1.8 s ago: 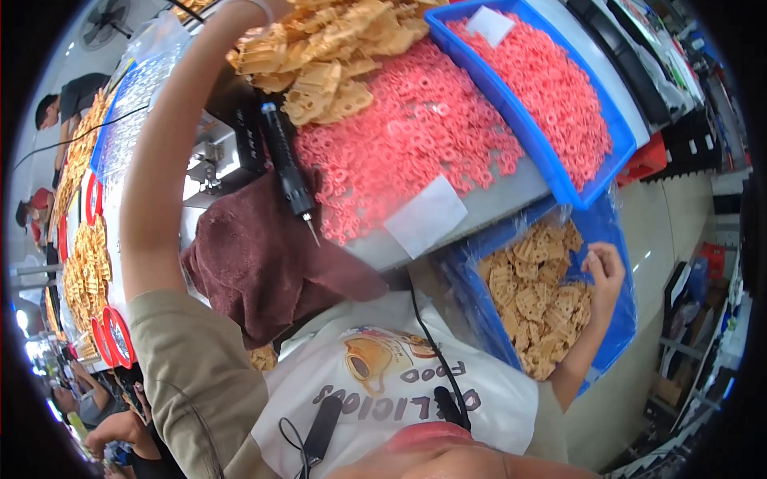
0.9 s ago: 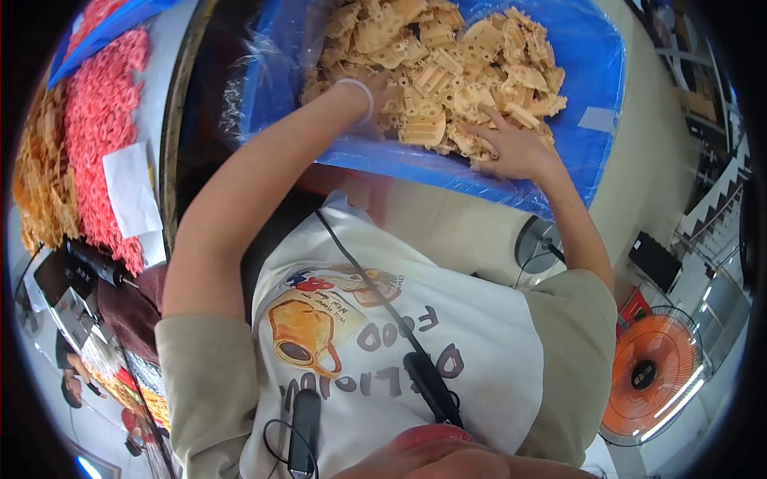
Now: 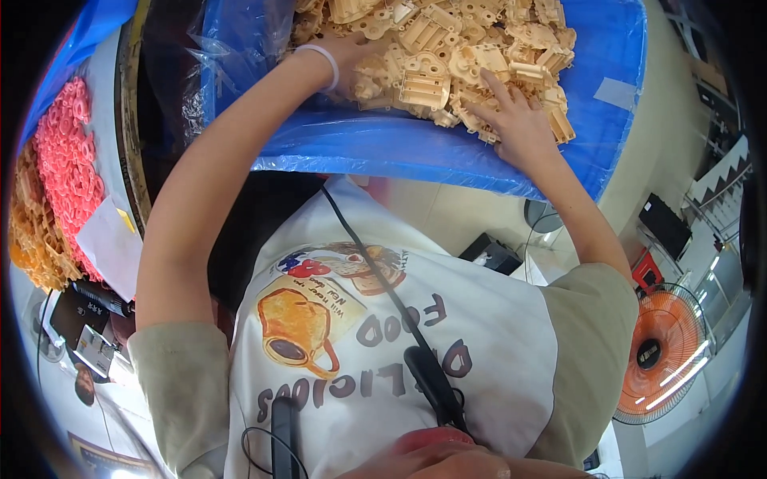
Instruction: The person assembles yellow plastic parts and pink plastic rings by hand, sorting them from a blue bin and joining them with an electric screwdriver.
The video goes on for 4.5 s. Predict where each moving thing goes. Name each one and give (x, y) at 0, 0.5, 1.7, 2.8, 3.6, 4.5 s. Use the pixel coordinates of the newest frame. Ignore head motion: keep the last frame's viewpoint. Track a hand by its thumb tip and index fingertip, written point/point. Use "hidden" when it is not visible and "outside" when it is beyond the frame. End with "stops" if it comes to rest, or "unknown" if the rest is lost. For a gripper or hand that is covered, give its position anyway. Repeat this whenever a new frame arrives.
bunch of yellow plastic parts: (494, 96) (495, 87) (498, 102) outside hidden hidden
left hand: (341, 90)/(384, 50) (346, 90)/(369, 47) (354, 99)/(375, 43) unknown
right hand: (507, 139)/(472, 105) (499, 116)/(476, 77) (503, 116)/(468, 78) outside unknown

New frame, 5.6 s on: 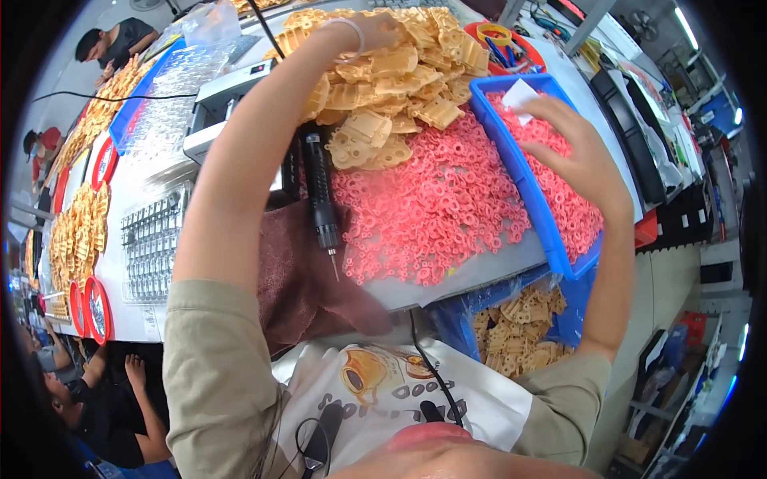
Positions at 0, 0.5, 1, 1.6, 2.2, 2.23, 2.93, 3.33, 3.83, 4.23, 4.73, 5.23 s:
bunch of yellow plastic parts: hidden hidden hidden hidden hidden hidden (519, 319) (514, 317) (519, 318) (538, 325) (513, 318) (394, 338)
bunch of yellow plastic parts: hidden hidden (513, 348) (513, 348) (513, 348) (513, 348) (506, 355) (505, 358) (506, 358) (501, 358) (514, 367) (503, 367)
left hand: (387, 36)/(392, 19) (346, 19)/(365, 9) (618, 296)/(616, 287) (493, 322)/(519, 290) (498, 312)/(518, 287) (497, 311)/(518, 286) (503, 330)/(522, 302) (499, 325)/(514, 300) (511, 328)/(525, 308) (564, 325)/(571, 311) (521, 339)/(529, 281) (385, 374)/(383, 285)
right hand: (529, 145)/(525, 114) (532, 364)/(550, 354) (533, 319)/(550, 315) (517, 292)/(538, 290) (518, 315)/(534, 302) (518, 317)/(533, 304) (506, 342)/(516, 335) (498, 367)/(508, 343) (496, 368)/(500, 338) (488, 377)/(494, 336) (509, 383)/(510, 348) (504, 377)/(488, 354)

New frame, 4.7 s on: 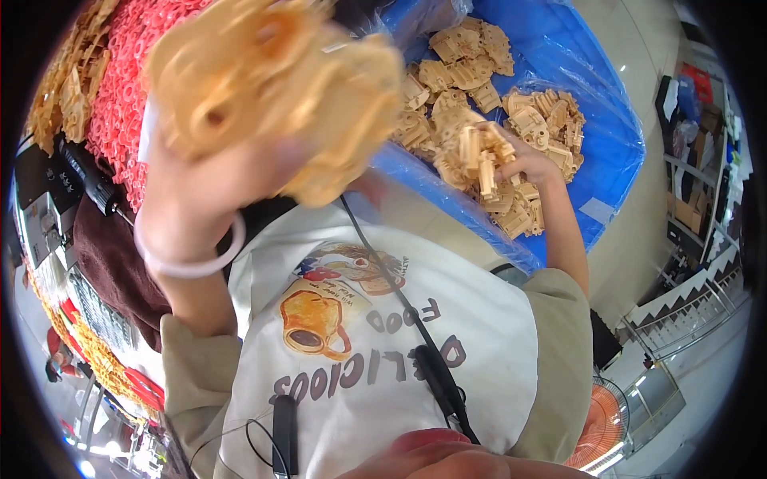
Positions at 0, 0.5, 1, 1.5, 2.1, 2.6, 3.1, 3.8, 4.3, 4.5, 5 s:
bunch of yellow plastic parts: (273, 96) (158, 278) (123, 338) hidden hidden hidden hidden hidden hidden hidden hidden
bunch of yellow plastic parts: (476, 156) (469, 157) (490, 148) (588, 110) hidden hidden hidden hidden hidden hidden hidden
left hand: (295, 136)/(297, 3) (169, 337)/(104, 235) (124, 392)/(66, 334) unknown
right hand: (497, 175)/(474, 123) (491, 166)/(456, 142) (520, 153)/(499, 132) (595, 62)/(582, 49) unknown

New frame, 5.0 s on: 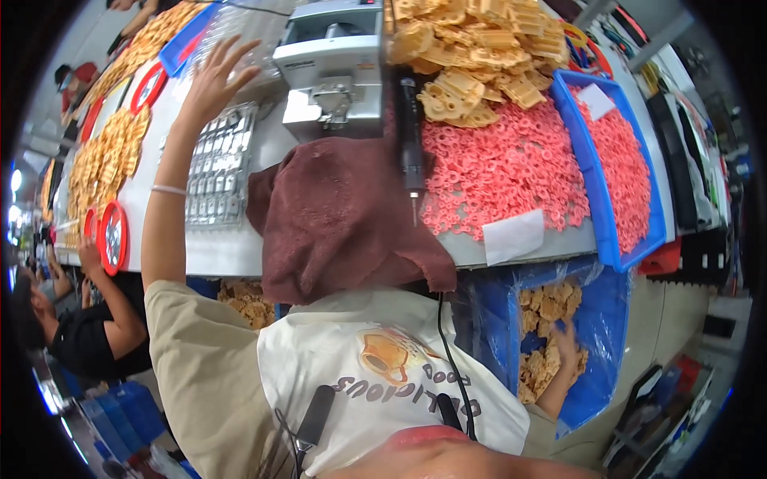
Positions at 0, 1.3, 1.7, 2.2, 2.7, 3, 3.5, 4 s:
bunch of yellow plastic parts: hidden (499, 307) (509, 304) (500, 330) (495, 327) (496, 328) (499, 314) (505, 305)
left hand: (253, 66)/(252, 40) (454, 331)/(463, 323) (490, 353)/(504, 351) (472, 330)/(487, 330) (455, 324)/(472, 323) (445, 316)/(460, 316) (403, 301)/(416, 302) (374, 295)/(384, 297)
right hand: (553, 325)/(566, 315) (513, 339)/(520, 331) (513, 307)/(523, 285) (504, 326)/(499, 302) (506, 323)/(496, 293) (510, 330)/(498, 297) (518, 315)/(505, 299) (513, 299)/(507, 291)

